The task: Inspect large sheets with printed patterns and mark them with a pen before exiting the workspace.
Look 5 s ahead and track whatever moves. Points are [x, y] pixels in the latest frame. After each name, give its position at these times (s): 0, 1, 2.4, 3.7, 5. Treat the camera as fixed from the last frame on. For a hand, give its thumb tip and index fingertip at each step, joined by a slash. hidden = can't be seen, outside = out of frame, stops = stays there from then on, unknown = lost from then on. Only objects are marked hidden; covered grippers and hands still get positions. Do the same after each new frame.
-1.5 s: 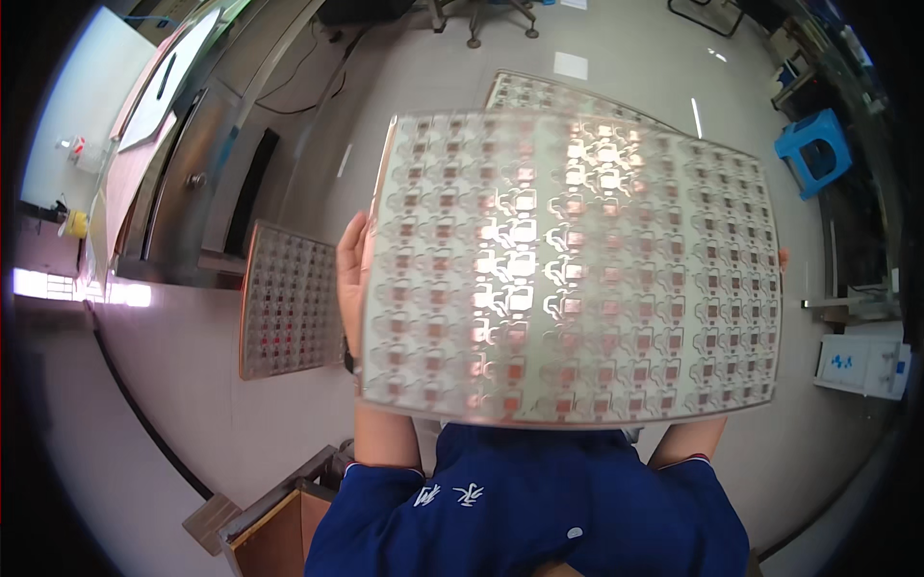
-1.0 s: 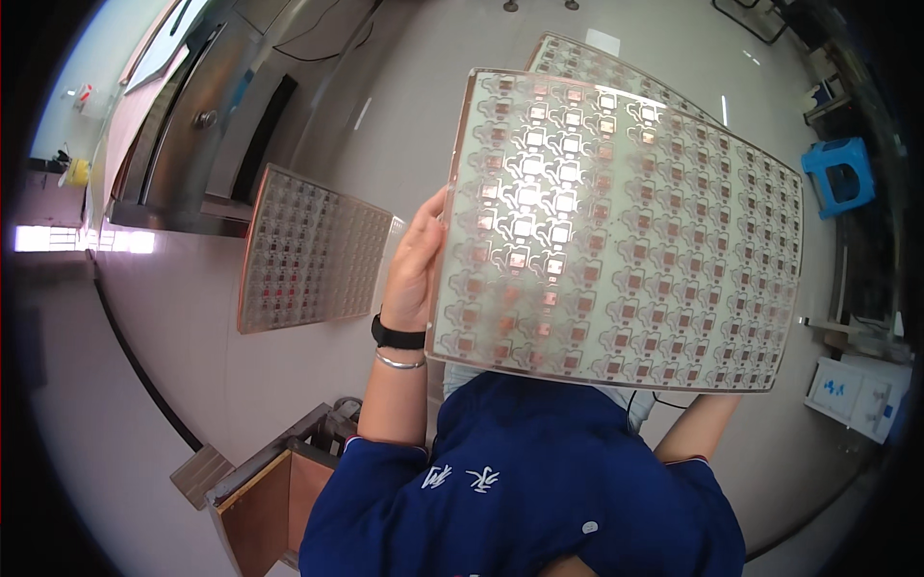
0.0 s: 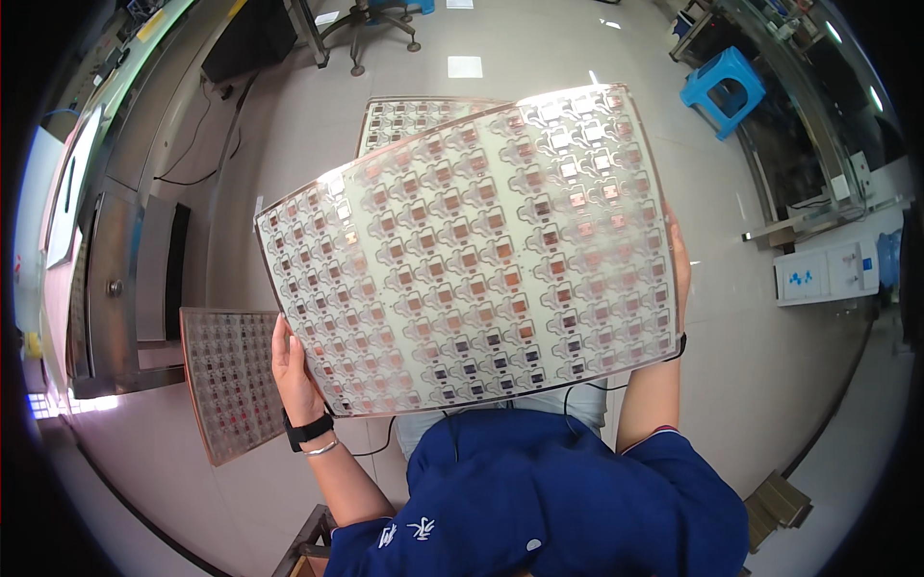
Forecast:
large copper-patterned sheet: [469, 260] [485, 269] [388, 258] [362, 269] [439, 232]
white pen: hidden hidden hidden [137, 93] [640, 293]
left hand: [294, 337]/[286, 314] [290, 337]/[288, 318] [246, 311]/[250, 290] [354, 381]/[356, 352] [461, 339]/[480, 314]
right hand: [672, 223]/[645, 198] [657, 215]/[636, 200] [643, 90]/[624, 63] [148, 85]/[147, 77] [619, 276]/[615, 270]

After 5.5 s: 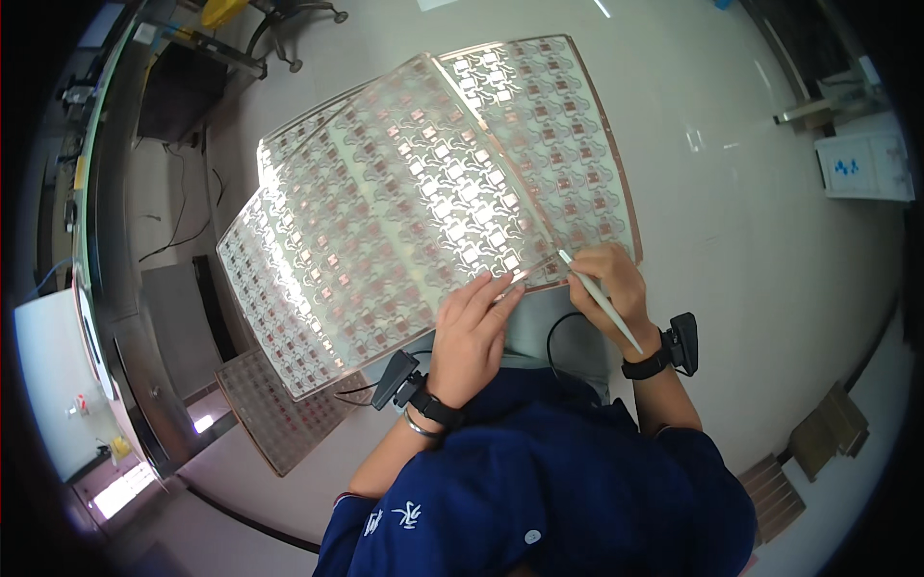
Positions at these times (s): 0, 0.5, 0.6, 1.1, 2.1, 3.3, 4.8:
large copper-patterned sheet: [378, 231] [385, 222] [388, 221] [388, 221] [388, 223] [352, 243] [288, 254]
white pen: [601, 300] [591, 308] [591, 309] [589, 309] [584, 315] [644, 270] [656, 197]
left hand: [502, 323]/[521, 292] [496, 319]/[519, 288] [495, 320]/[520, 287] [495, 318]/[518, 290] [497, 317]/[519, 293] [373, 321]/[380, 300] [237, 383]/[235, 372]
right hand: [574, 277]/[580, 267] [572, 281]/[579, 273] [572, 282]/[580, 274] [569, 278]/[578, 271] [565, 277]/[575, 273] [609, 248]/[607, 238] [604, 141]/[593, 114]

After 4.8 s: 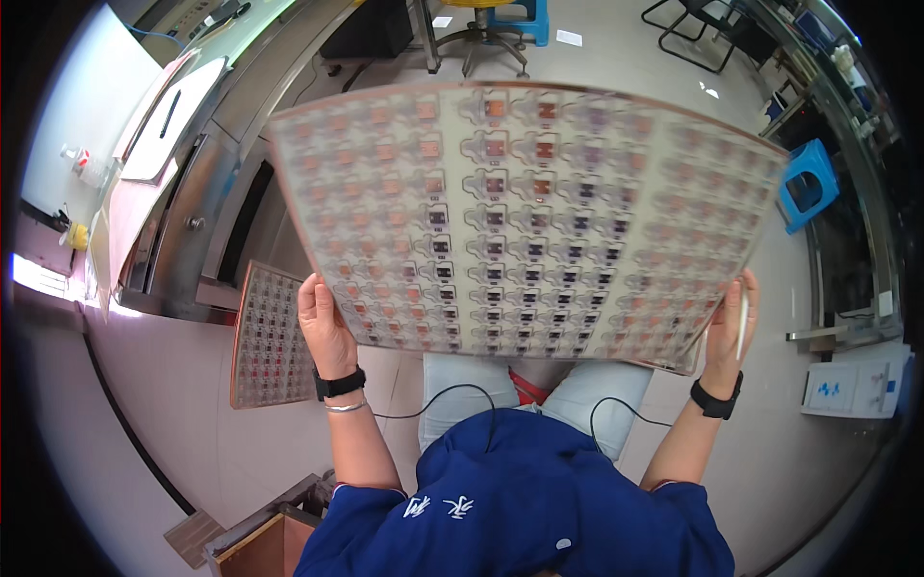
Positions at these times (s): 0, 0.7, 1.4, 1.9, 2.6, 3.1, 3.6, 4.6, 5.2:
large copper-patterned sheet: [527, 224] [581, 302] [597, 286] [614, 283] [543, 214] [591, 257] [638, 225] [616, 235] [590, 240]
white pen: [742, 323] hidden hidden [790, 321] [732, 349] [731, 322] [770, 335] [778, 344] [780, 341]
left hand: [319, 290]/[324, 278] [410, 268]/[413, 236] [430, 281]/[441, 253] [403, 257]/[414, 231] [468, 314]/[457, 261] [413, 281]/[471, 254] [530, 347]/[531, 298] [491, 312]/[492, 277] [410, 310]/[419, 280]
right hand: [733, 283]/[729, 267] [765, 310]/[750, 271] [768, 299]/[745, 264] [774, 293]/[741, 274] [731, 303]/[705, 274] [709, 279]/[695, 262] [775, 313]/[767, 298] [775, 309]/[772, 294] [773, 298]/[767, 278]

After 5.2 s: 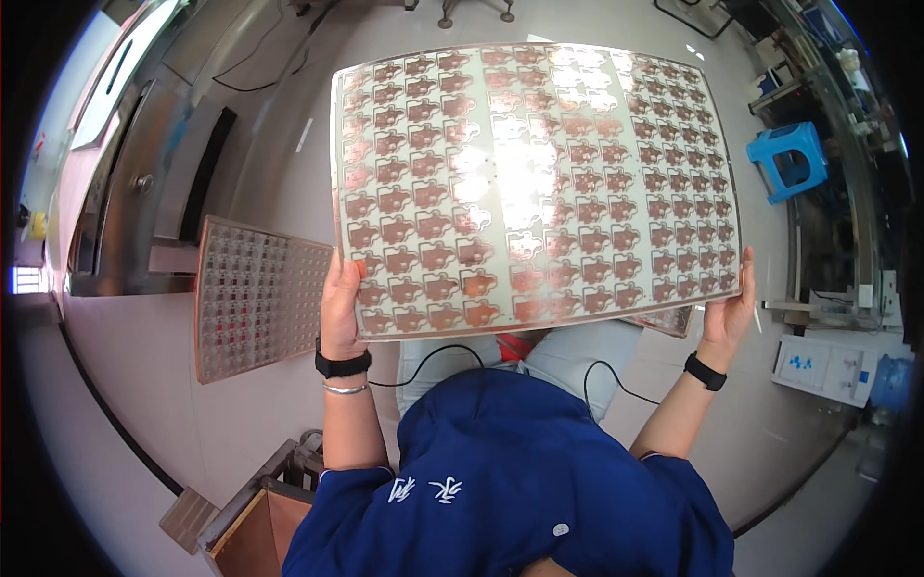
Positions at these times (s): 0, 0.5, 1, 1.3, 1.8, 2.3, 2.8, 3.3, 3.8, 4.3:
large copper-patterned sheet: [541, 185] [387, 234] [341, 316] [323, 314] [249, 305] stops
large copper-patterned sheet: [664, 320] [664, 320] [664, 320] [664, 320] [664, 320] [553, 195] [543, 192] [531, 184] [534, 192] [537, 157]
white pen: [755, 314] [686, 265] [450, 358] [485, 339] [637, 291] [681, 313] [664, 316] [721, 324] [709, 337] hidden
left hand: [345, 261]/[358, 229] [255, 316]/[277, 279] [330, 362]/[340, 347] [326, 367]/[329, 361] [272, 356]/[280, 340] [385, 236]/[380, 207] [370, 223]/[370, 194] [314, 240]/[324, 203] [356, 262]/[376, 217] [448, 271]/[448, 217]
right hand: [751, 268]/[745, 245] [637, 227]/[616, 203] [403, 342]/[388, 300] [439, 318]/[426, 279] [608, 262]/[599, 232] [688, 292]/[697, 275] [674, 293]/[678, 273] [717, 297]/[715, 277] [700, 277]/[684, 249] [691, 292]/[712, 255]

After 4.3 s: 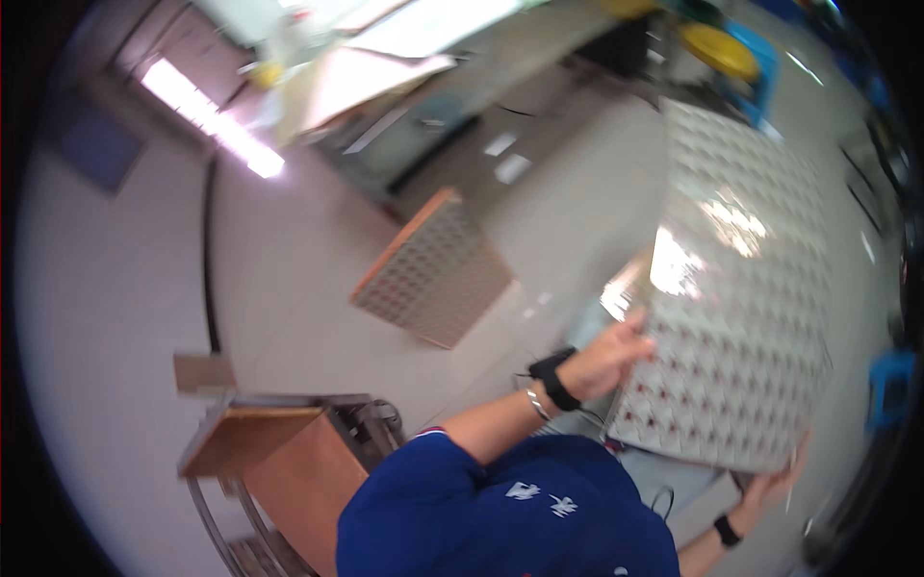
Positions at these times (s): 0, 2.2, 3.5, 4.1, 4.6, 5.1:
left hand: [654, 346]/[666, 308] [646, 317]/[657, 281] [232, 424]/[241, 413] [180, 286]/[191, 282] [172, 242]/[178, 241] [178, 187]/[181, 187]
right hand: [780, 452]/[807, 431] [759, 406]/[765, 396] [332, 109]/[330, 86] [209, 218]/[204, 220] [252, 183]/[256, 187] [260, 164]/[269, 163]

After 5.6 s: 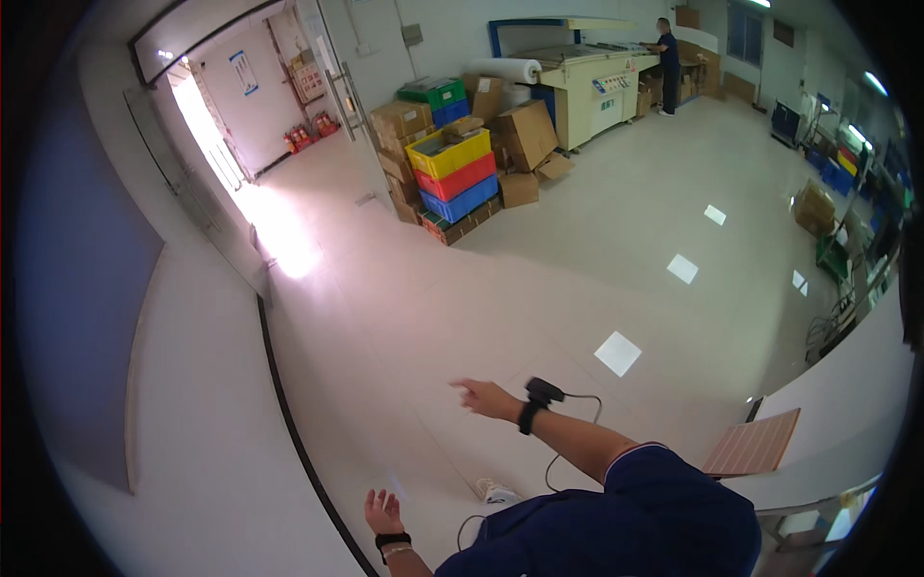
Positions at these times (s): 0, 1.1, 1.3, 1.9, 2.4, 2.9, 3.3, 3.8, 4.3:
glass door with steel handle: [195, 188] [195, 188] [195, 188] [195, 188] [195, 188] [231, 160] [228, 155] [224, 144] [233, 120]
glass door with handle and paper notice: [354, 101] [354, 101] [354, 101] [354, 101] [354, 101] [353, 99] [359, 99] [339, 100] [318, 105]
left hand: [374, 493]/[368, 487] [241, 304]/[239, 304] [225, 271]/[224, 271] [196, 233]/[192, 241] [210, 211]/[204, 215] [240, 190]/[233, 196] [240, 181]/[234, 192] [250, 177]/[244, 186] [270, 159]/[257, 158]
right hand: [470, 401]/[460, 383] [380, 251]/[379, 253] [397, 267]/[399, 271] [337, 186]/[341, 185] [368, 146]/[377, 147] [378, 103]/[391, 105] [389, 109]/[401, 107] [347, 133]/[355, 134] [303, 143]/[309, 134]

